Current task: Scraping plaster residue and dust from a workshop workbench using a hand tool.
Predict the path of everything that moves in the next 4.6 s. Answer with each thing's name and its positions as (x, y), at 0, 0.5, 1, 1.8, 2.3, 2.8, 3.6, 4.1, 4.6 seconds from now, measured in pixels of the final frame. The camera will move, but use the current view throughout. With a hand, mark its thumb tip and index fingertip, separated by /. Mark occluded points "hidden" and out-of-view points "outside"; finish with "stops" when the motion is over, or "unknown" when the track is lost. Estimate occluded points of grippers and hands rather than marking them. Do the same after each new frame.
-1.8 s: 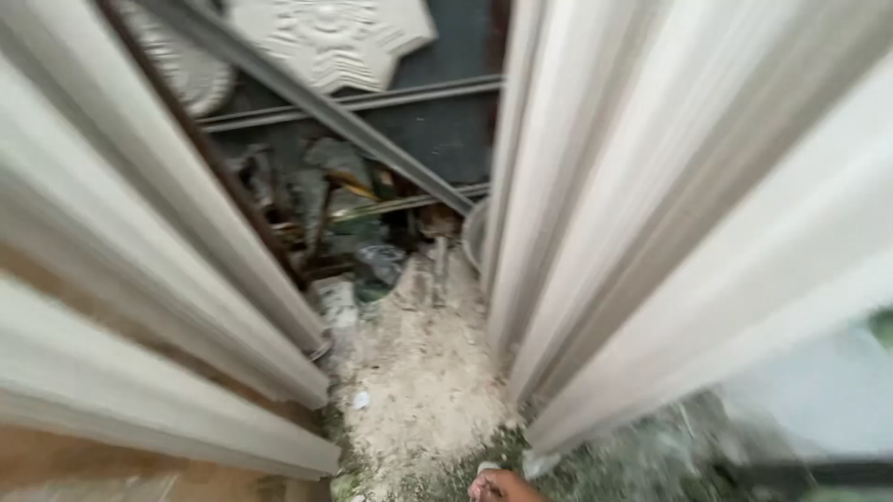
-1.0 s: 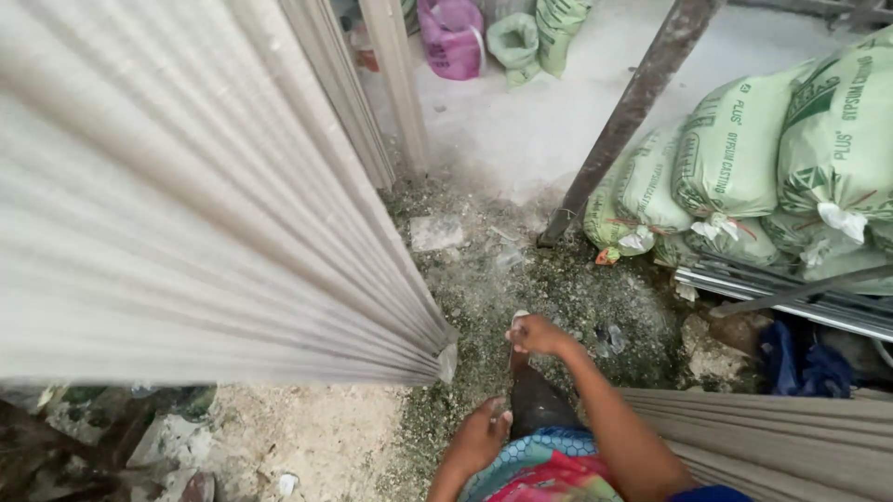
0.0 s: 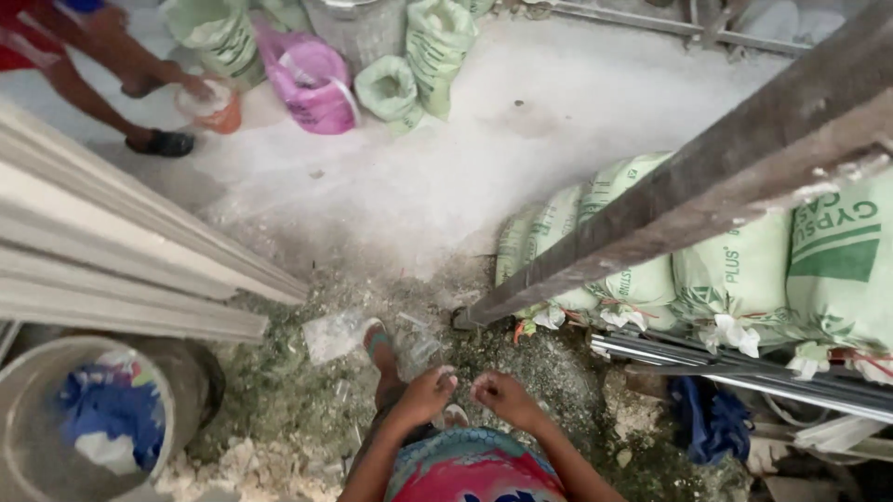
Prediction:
left hand: (452, 384)/(451, 381) (398, 180)/(397, 175) (438, 133)/(441, 138) (571, 1)/(569, 11) outside outside outside outside outside
right hand: (479, 385)/(473, 393) (429, 222)/(427, 226) (501, 151)/(495, 162) (623, 29)/(616, 36) outside outside outside outside outside

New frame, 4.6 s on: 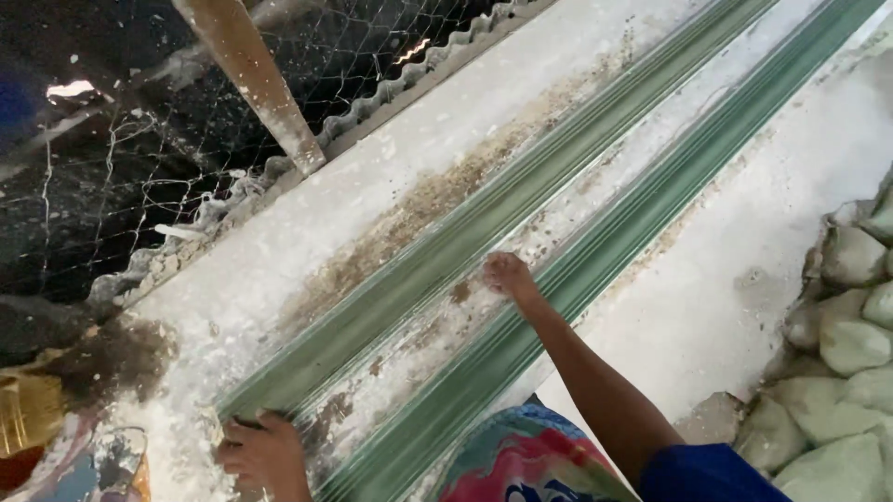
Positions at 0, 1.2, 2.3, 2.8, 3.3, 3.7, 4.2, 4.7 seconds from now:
long olive-green cornice mold: (509, 199) (510, 186) (617, 81) (568, 25) (518, 68) (473, 103) (466, 120) (471, 96)
left hand: (261, 414)/(228, 423) (324, 340)/(304, 323) (453, 243)/(458, 209) (390, 196)/(394, 170) (370, 161)/(348, 157) (357, 157)/(342, 149) (351, 166)/(342, 159) (364, 178)/(344, 166)
right hand: (489, 266)/(491, 262) (479, 213)/(488, 221) (664, 48)/(668, 51) (607, 9)/(609, 16) (574, 2)/outside (565, 24)/(588, 8) (568, 31)/(575, 27) outside

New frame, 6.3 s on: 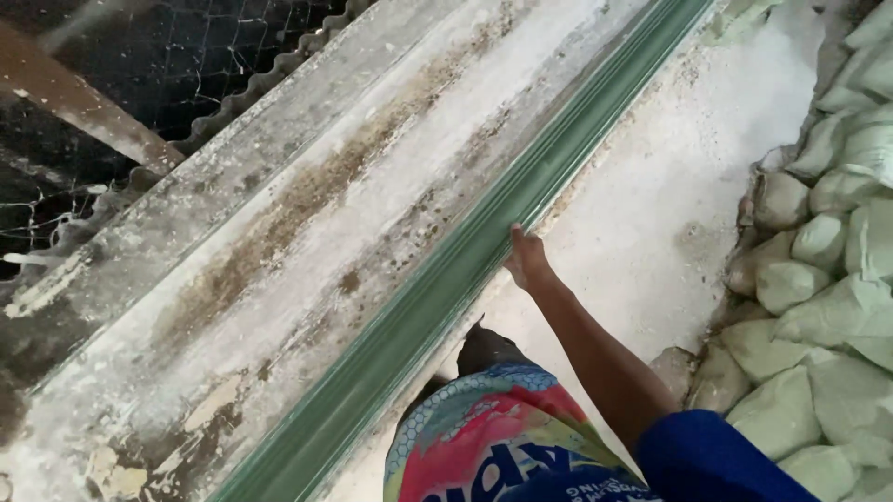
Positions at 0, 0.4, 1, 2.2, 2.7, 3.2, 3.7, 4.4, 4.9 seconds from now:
long green cornice mold: (495, 230) (495, 175) (526, 128) (422, 28) (398, 81) (385, 95) (290, 134) stops
right hand: (513, 226)/(520, 234) (478, 197)/(494, 198) (493, 196)/(496, 179) outside outside outside (436, 67)/(432, 41) (371, 240)/(362, 240) (259, 421)/(253, 416)

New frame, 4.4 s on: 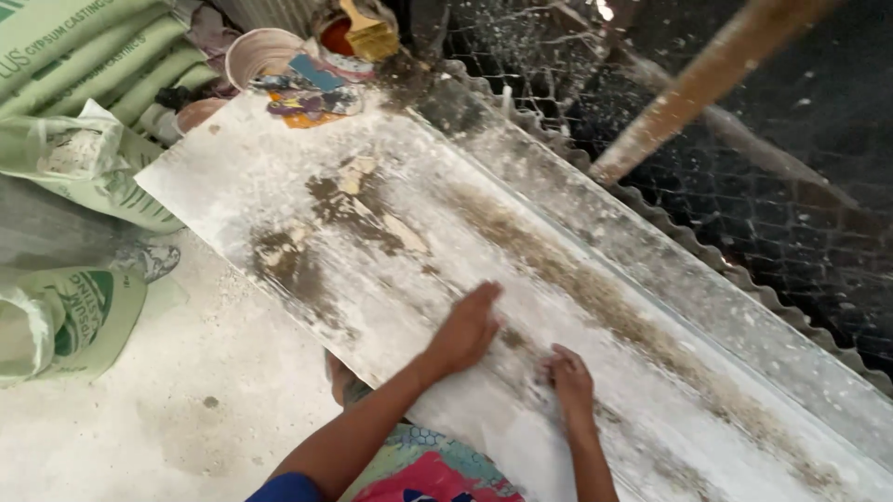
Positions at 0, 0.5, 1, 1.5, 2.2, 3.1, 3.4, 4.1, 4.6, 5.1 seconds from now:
orange plastic scraper: (304, 114) (304, 114) (320, 128) (298, 112) (250, 87) (194, 134) (200, 115) (305, 113) (333, 122) (340, 130)
left hand: (496, 320)/(495, 289) (270, 129)/(276, 130) (300, 117)/(308, 130) (293, 114)/(298, 117) (235, 98)/(233, 112) (204, 146)/(197, 148) (207, 127)/(210, 125) (314, 122)/(323, 109) (340, 129)/(350, 116) (350, 137)/(362, 126)
right hand: (558, 359)/(554, 348) (393, 278)/(396, 271) (327, 177)/(329, 166) (303, 109)/(309, 84) (308, 110)/(309, 87) (379, 293)/(390, 276) (409, 314)/(419, 301) (427, 319)/(438, 307) (424, 313)/(438, 307) (423, 309)/(438, 305)

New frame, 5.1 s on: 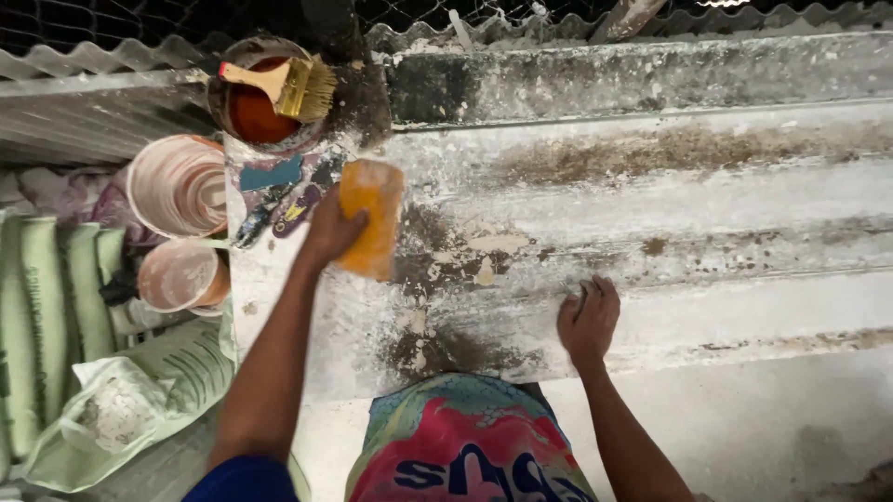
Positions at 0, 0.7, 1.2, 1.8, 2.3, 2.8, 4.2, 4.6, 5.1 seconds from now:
orange plastic scraper: (368, 219) (308, 337) (403, 356) (427, 362) (475, 315) (328, 327) (475, 208) (424, 241) (395, 229)
left hand: (379, 215)/(369, 191) (300, 340)/(284, 318) (396, 361)/(370, 343) (426, 372)/(396, 354) (462, 314)/(439, 282) (330, 331)/(303, 310) (476, 220)/(458, 182) (444, 233)/(411, 204) (417, 219)/(384, 190)
right hand: (572, 295)/(579, 282) (569, 303)/(577, 290) (552, 325)/(549, 291) (555, 323)/(545, 298) (576, 316)/(569, 290) (570, 313)/(569, 283) (589, 281)/(598, 250) stops

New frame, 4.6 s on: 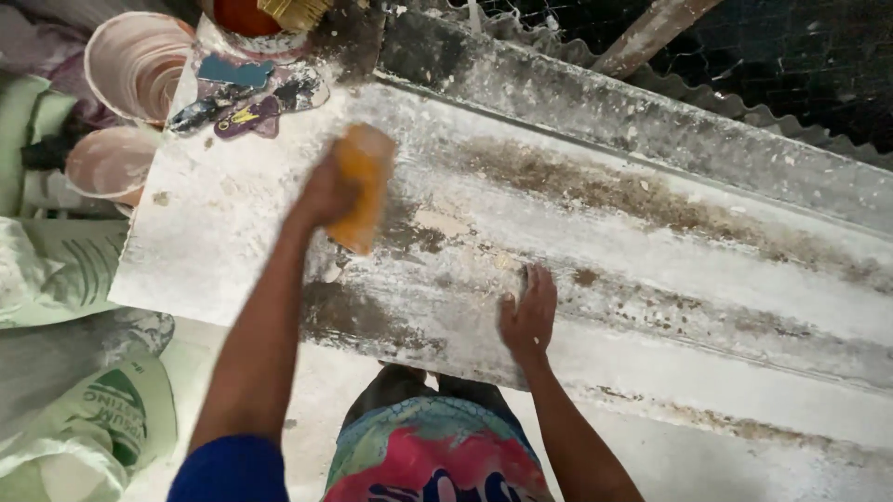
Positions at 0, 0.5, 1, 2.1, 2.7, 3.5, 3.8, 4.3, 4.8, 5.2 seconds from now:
orange plastic scraper: (360, 188) (337, 169) (360, 172) (414, 242) (516, 345) (640, 357) (512, 340) (668, 372) (503, 346) (516, 255)
left hand: (381, 186)/(360, 148) (362, 166)/(339, 127) (387, 177)/(370, 132) (420, 247)/(405, 213) (519, 348)/(506, 307) (652, 352)/(643, 312) (518, 341)/(500, 316) (673, 371)/(659, 338) (497, 348)/(477, 327) (518, 249)/(508, 224)
right hand: (507, 293)/(528, 263) (506, 291)/(528, 266) (508, 291)/(529, 263) (514, 293)/(536, 264) (545, 298)/(562, 271) (655, 383)/(669, 360) (695, 399)/(708, 381) (701, 400)/(713, 382) (700, 381)/(719, 368) (703, 352)/(722, 342)

